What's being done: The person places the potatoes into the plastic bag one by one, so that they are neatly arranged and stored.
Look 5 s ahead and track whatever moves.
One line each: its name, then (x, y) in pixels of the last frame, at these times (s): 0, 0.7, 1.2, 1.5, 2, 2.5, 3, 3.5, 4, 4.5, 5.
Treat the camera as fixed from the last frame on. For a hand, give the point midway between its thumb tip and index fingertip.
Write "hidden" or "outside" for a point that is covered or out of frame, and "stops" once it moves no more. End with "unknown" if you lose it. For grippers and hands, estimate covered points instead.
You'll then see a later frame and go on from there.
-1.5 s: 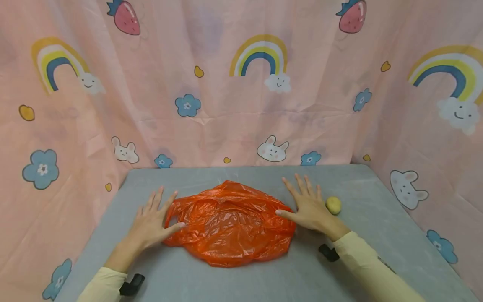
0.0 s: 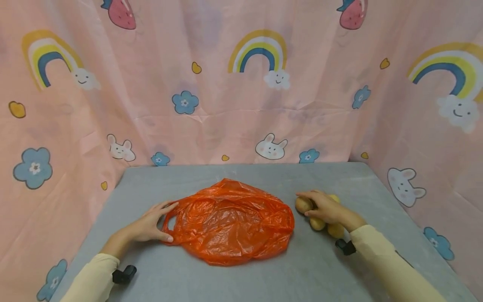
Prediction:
yellow potato: (303, 205) (303, 204) (298, 193) (288, 191) (268, 194) (245, 202) (216, 209) (195, 210) (185, 211) (185, 215) (185, 217)
right hand: (305, 203) (305, 203) (300, 192) (291, 189) (272, 192) (249, 200) (220, 206) (201, 205) (191, 208) (190, 213) (189, 217)

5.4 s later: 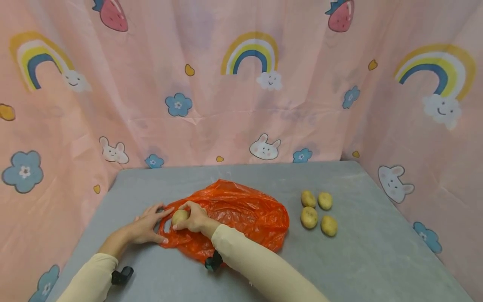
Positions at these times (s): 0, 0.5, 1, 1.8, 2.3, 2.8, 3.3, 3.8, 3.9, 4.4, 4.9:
right hand: (184, 218) (185, 218) (185, 218) (189, 209) (200, 200) (220, 198) (237, 194) (256, 192) (260, 191) (280, 190) (298, 195)

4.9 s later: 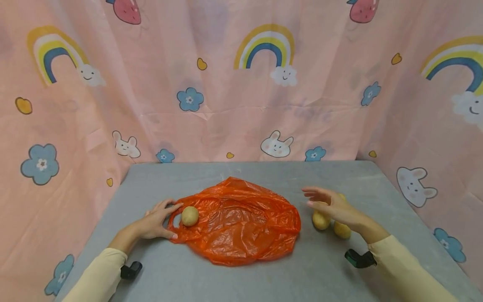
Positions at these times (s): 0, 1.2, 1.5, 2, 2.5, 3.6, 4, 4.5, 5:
yellow potato: (321, 220) (321, 220) (321, 219) (320, 219) (314, 209) (260, 208) (245, 213) (222, 219) (210, 222)
right hand: (310, 196) (328, 216) (324, 216) (322, 217) (317, 206) (264, 207) (249, 211) (226, 217) (214, 221)

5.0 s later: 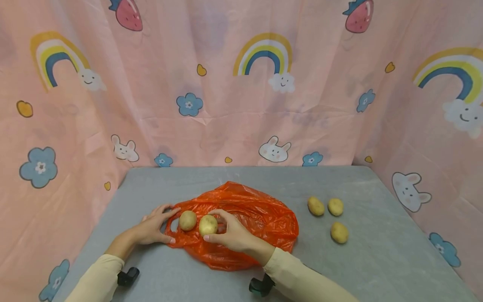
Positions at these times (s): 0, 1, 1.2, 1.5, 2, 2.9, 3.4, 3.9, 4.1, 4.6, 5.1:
right hand: (212, 224) (208, 219) (209, 218) (210, 217) (210, 218) (209, 218) (209, 217) (209, 213) (209, 212) (216, 206) (229, 202)

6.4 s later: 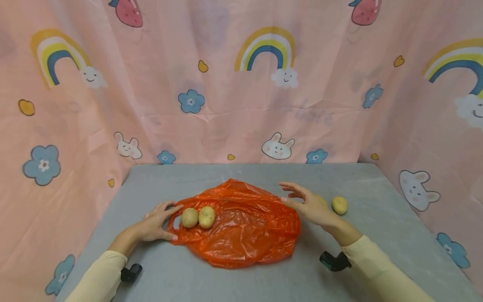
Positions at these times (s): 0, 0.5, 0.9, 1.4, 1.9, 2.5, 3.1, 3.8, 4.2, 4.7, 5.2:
yellow potato: (321, 202) (321, 202) (321, 202) (321, 202) (321, 202) (319, 204) (319, 197) (301, 199) (291, 201) (274, 202) (249, 209)
right hand: (286, 191) (304, 187) (316, 187) (323, 190) (323, 200) (321, 203) (323, 195) (306, 197) (296, 199) (279, 200) (256, 206)

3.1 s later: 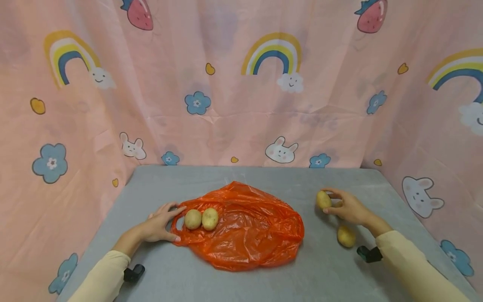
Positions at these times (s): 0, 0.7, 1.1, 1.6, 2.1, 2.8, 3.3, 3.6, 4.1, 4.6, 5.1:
yellow potato: (323, 200) (306, 203) (296, 204) (279, 204) (255, 211) (230, 220) (226, 222) stops
right hand: (326, 199) (310, 200) (300, 202) (283, 203) (260, 209) (236, 217) (231, 221) stops

